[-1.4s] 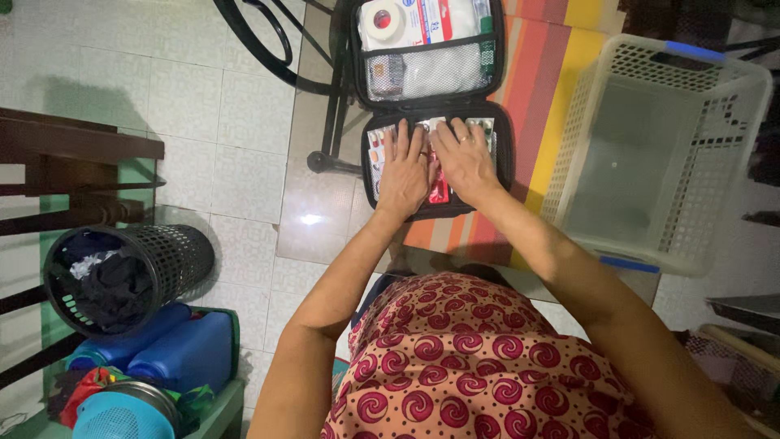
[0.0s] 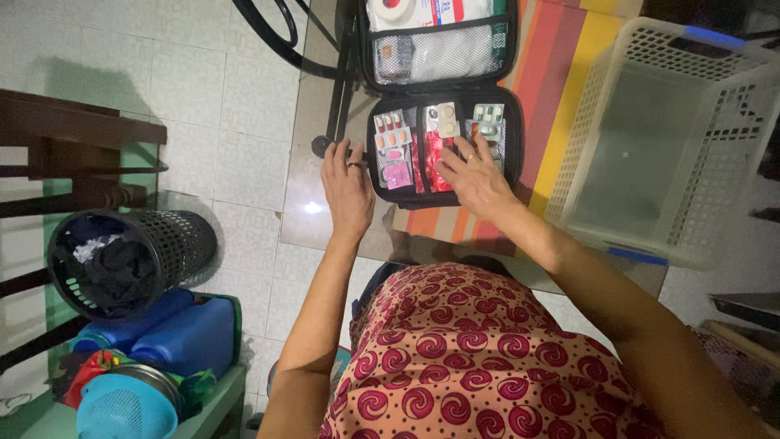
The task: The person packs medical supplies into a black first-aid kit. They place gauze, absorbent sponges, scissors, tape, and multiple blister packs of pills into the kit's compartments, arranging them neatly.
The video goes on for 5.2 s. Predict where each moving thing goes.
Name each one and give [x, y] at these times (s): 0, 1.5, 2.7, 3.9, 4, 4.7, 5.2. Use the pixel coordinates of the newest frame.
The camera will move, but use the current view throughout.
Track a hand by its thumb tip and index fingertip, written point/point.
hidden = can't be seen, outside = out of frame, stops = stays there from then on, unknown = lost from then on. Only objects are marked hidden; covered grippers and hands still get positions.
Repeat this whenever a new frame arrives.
left hand: [361, 169]/[359, 145] [429, 54]/[429, 17] [436, 32]/outside [394, 73]/[358, 34] [391, 71]/[365, 33] [375, 137]/[364, 126] [372, 144]/[367, 129]
right hand: [463, 181]/[441, 162] [450, 25]/outside [465, 13]/outside [440, 54]/[455, 1] [439, 55]/[457, 3] [393, 124]/[385, 107] [389, 177]/[384, 161]

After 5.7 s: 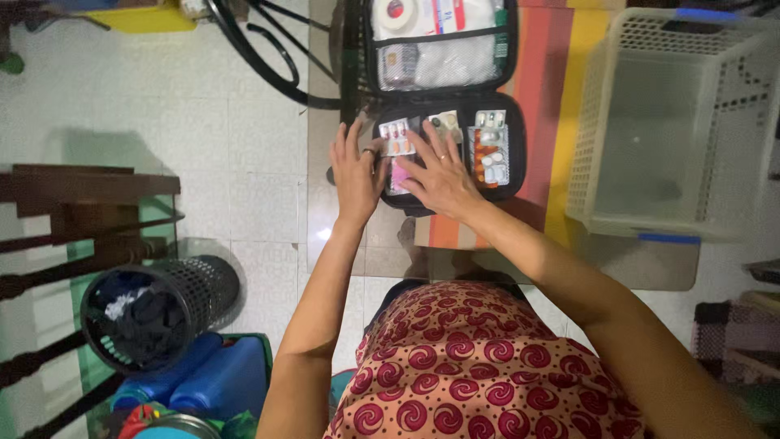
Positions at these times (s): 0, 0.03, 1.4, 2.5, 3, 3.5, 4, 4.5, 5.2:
black first-aid kit: [445, 98] [445, 95] [447, 90] [447, 90] [447, 90] [447, 90] [447, 90] [429, 100] [436, 93]
left hand: [387, 159]/[380, 147] [389, 160]/[384, 145] [507, 214]/[497, 179] [502, 192]/[477, 170] [479, 200]/[446, 169] [480, 200]/[451, 169] [406, 161]/[393, 150] [340, 42]/[342, 44] [346, 10]/outside
right hand: [404, 186]/[401, 161] [410, 181]/[407, 155] [528, 162]/[501, 145] [515, 147]/[496, 126] [473, 164]/[456, 142] [474, 128]/[464, 114] [457, 110]/[451, 103] outside/[498, 2] [522, 3]/outside

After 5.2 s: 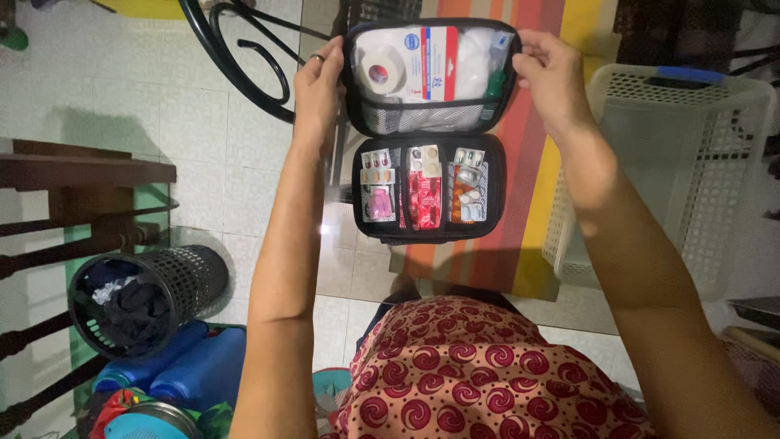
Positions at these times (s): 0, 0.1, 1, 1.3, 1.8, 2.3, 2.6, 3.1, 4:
black first-aid kit: [429, 135] [428, 137] [441, 138] [422, 142] [438, 134] [430, 141] [423, 169] stops
left hand: [338, 56]/[343, 43] [337, 67]/[340, 50] [375, 52]/[370, 33] [342, 165]/[337, 153] [355, 176]/[356, 159] [361, 186]/[354, 159] [366, 188]/[360, 163] [419, 172]/[396, 130] [405, 174]/[385, 129]
right hand: [516, 61]/[514, 38] [516, 66]/[514, 42] [515, 79]/[533, 50] [543, 181]/[587, 144] [484, 203]/[495, 174] [439, 215]/[445, 188] [436, 206]/[446, 176] [424, 164]/[436, 120] [442, 160]/[459, 127]

